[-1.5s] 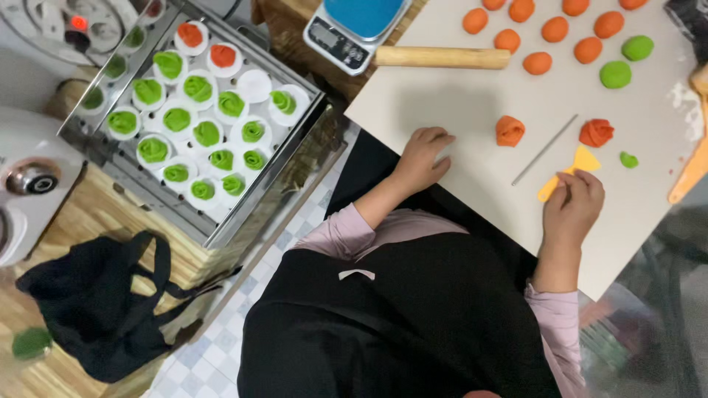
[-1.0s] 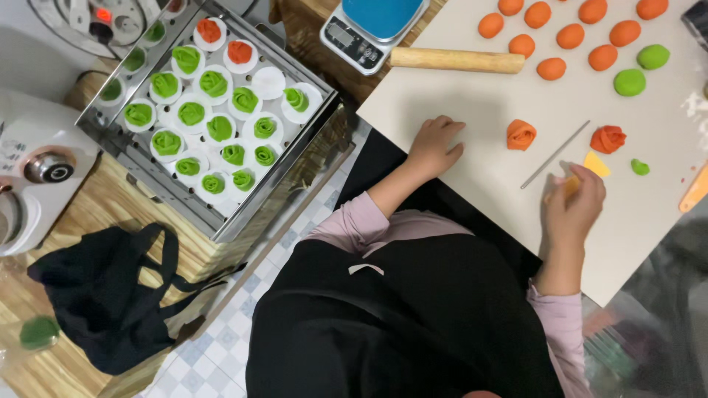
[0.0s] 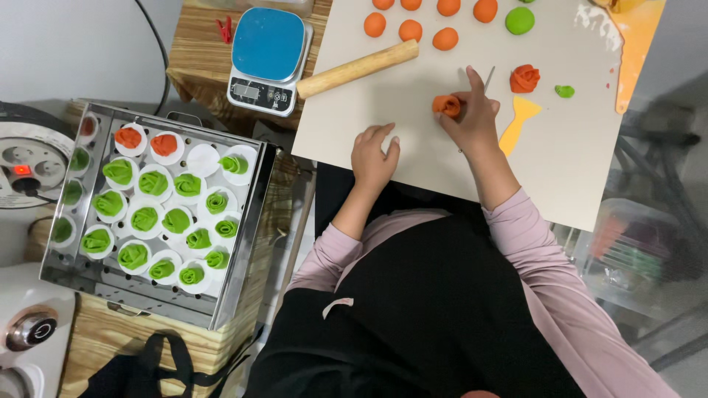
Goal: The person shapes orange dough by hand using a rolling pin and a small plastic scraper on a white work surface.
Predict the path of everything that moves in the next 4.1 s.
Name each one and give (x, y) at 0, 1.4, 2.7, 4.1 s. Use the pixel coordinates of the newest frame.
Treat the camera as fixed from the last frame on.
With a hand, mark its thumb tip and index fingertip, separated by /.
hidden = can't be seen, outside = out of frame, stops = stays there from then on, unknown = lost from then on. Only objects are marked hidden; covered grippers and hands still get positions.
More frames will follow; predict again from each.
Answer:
orange dough rose: (447, 107) (444, 108) (428, 135) (338, 119)
left hand: (395, 137)/(393, 125) (405, 135)/(403, 122) (412, 135)/(423, 125) (325, 132)/(324, 119)
right hand: (440, 117)/(467, 69) (432, 131)/(437, 79) (443, 122)/(428, 115) (355, 112)/(347, 105)

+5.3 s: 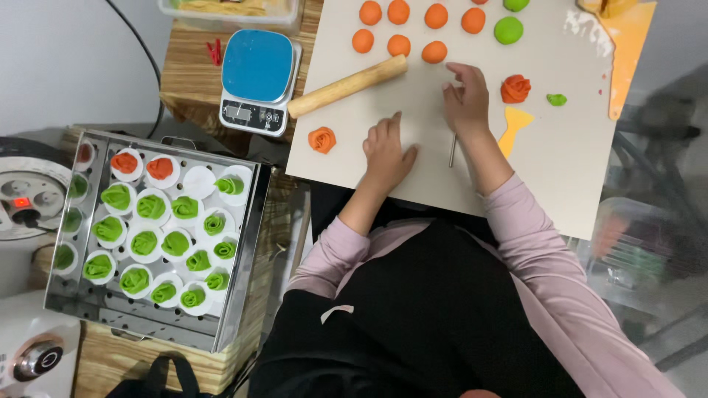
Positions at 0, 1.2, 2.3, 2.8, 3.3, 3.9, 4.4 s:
yellow plastic scraper: (512, 129) (512, 129) (562, 81) (539, 81) stops
darker orange dough rose: (515, 88) (515, 88) (515, 87) (515, 87) (517, 87) (517, 91) (377, 99)
round piece of orange dough: (434, 52) (428, 127) (427, 127) (427, 127) (427, 128) (427, 126) hidden
thin metal stick: (455, 142) (489, 94) (484, 78) stops
left hand: (417, 148)/(398, 113) (430, 142)/(428, 109) (429, 140)/(423, 118) (428, 140)/(423, 117) (430, 140)/(424, 118) (427, 140)/(422, 119) (425, 138)/(417, 116)
right hand: (450, 85)/(447, 67) (431, 137)/(439, 108) (501, 98)/(531, 66) (502, 92)/(524, 70) (505, 92)/(533, 60) (502, 95)/(537, 64) (372, 114)/(368, 67)

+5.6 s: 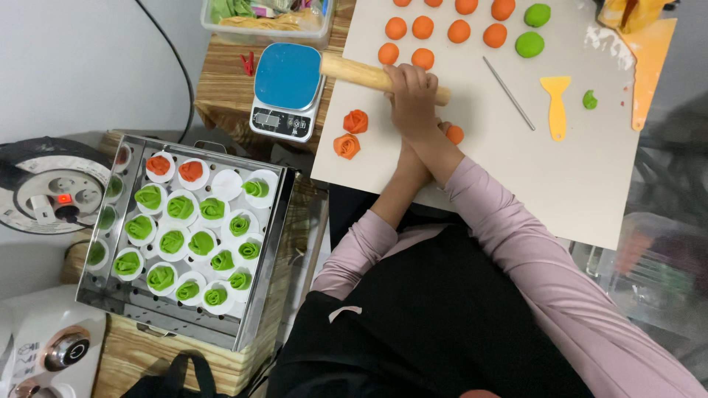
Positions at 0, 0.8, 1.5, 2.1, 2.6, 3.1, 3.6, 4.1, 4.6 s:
round piece of orange dough: (454, 134) (472, 145) stops
wooden rolling pin: (385, 81) (580, 122) (495, 149) (490, 138) (488, 149) (491, 144) (491, 130) (493, 159) (492, 126)
left hand: (444, 135)/(440, 115) (473, 159)/(473, 138) (464, 119)/(464, 101) (465, 114)/(462, 88) (471, 127)/(459, 111) (480, 121)/(458, 88) (483, 110)/(456, 68) (480, 161)/(462, 120) (487, 98)/(457, 62)
right hand: (392, 95)/(387, 70) (579, 148)/(605, 125) (495, 158)/(495, 137) (507, 117)/(506, 100) (499, 133)/(499, 124) (501, 121)/(504, 109) (504, 110)/(510, 90) (495, 160)/(513, 135) (504, 105)/(517, 75)

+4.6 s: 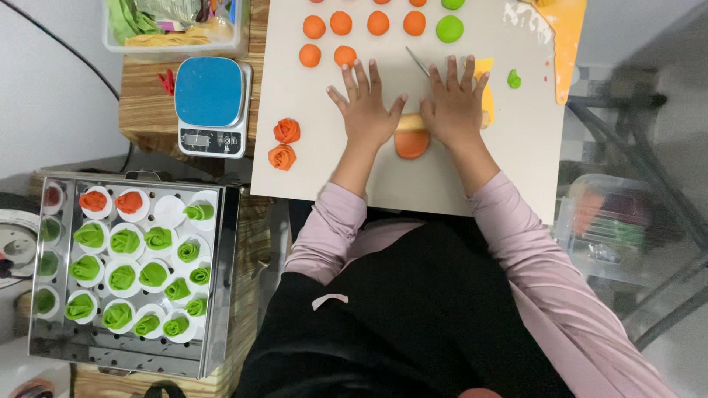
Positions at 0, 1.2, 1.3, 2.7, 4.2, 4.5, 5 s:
round piece of orange dough: (412, 140) (415, 139) (415, 139) (403, 119) stops
wooden rolling pin: (418, 122) (479, 144) (481, 142) (414, 128) (410, 130) (407, 108) (402, 104)
left hand: (405, 96)/(371, 62) (410, 136)/(404, 115) (413, 133)/(407, 124) (383, 111)/(368, 85) (392, 120)/(368, 89) (387, 78)/(355, 44) (383, 67)/(346, 36)
right hand: (425, 100)/(434, 67) (471, 160)/(487, 142) (471, 160)/(488, 142) (420, 130)/(427, 96) (415, 131)/(430, 93) (411, 89)/(425, 44) (399, 74)/(423, 27)

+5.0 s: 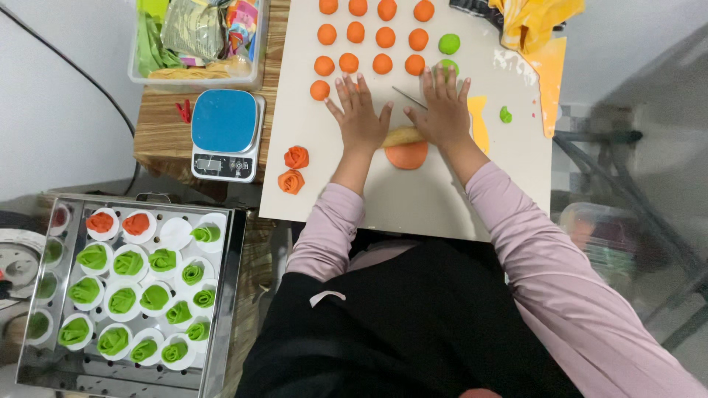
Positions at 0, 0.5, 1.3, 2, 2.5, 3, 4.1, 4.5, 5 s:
round piece of orange dough: (407, 151) (407, 151) (417, 159) (423, 162) (423, 162) (423, 162) (426, 150) (434, 157) (416, 169)
wooden rolling pin: (407, 136) (419, 168) (459, 149) (428, 171) (421, 150) (418, 141) (460, 180) (472, 182) (451, 174)
left hand: (390, 103)/(358, 76) (404, 167)/(387, 147) (412, 142)/(409, 139) (384, 160)/(377, 138) (404, 131)/(381, 103) (400, 113)/(375, 84) (426, 157)/(414, 128) (444, 160)/(438, 166) (378, 160)/(365, 133)
right hand: (405, 110)/(427, 69) (429, 178)/(431, 155) (469, 161)/(486, 152) (437, 180)/(441, 161) (433, 133)/(436, 113) (426, 119)/(439, 86) (471, 186)/(489, 180) (478, 190)/(498, 181) (462, 188)/(480, 174)

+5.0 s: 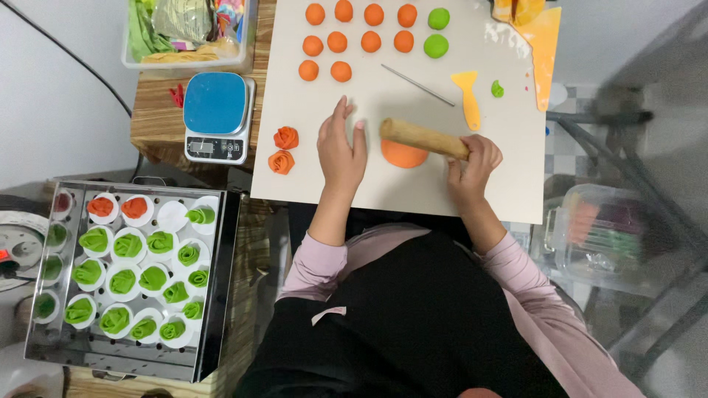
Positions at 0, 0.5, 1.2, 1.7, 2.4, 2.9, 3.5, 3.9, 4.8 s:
round piece of orange dough: (404, 150) (404, 150) (404, 150) (404, 150) (404, 150) (404, 150) (414, 142) (412, 147) (396, 132)
wooden rolling pin: (434, 140) (411, 153) (409, 122) (409, 154) (410, 116) (415, 160) (506, 116) (510, 114) (405, 147)
left hand: (357, 125)/(343, 98) (384, 128)/(370, 108) (387, 87)/(363, 60) (393, 154)/(368, 119) (391, 85)/(362, 54) (399, 161)/(386, 140) (403, 126)/(403, 119) (405, 128)/(405, 133) (379, 128)/(360, 106)
right hand: (445, 154)/(464, 140) (410, 156)/(426, 130) (419, 97)/(436, 63) (418, 161)/(436, 132) (423, 86)/(432, 57) (423, 169)/(430, 148) (485, 149)/(502, 133) (485, 152)/(499, 133) (406, 155)/(417, 131)

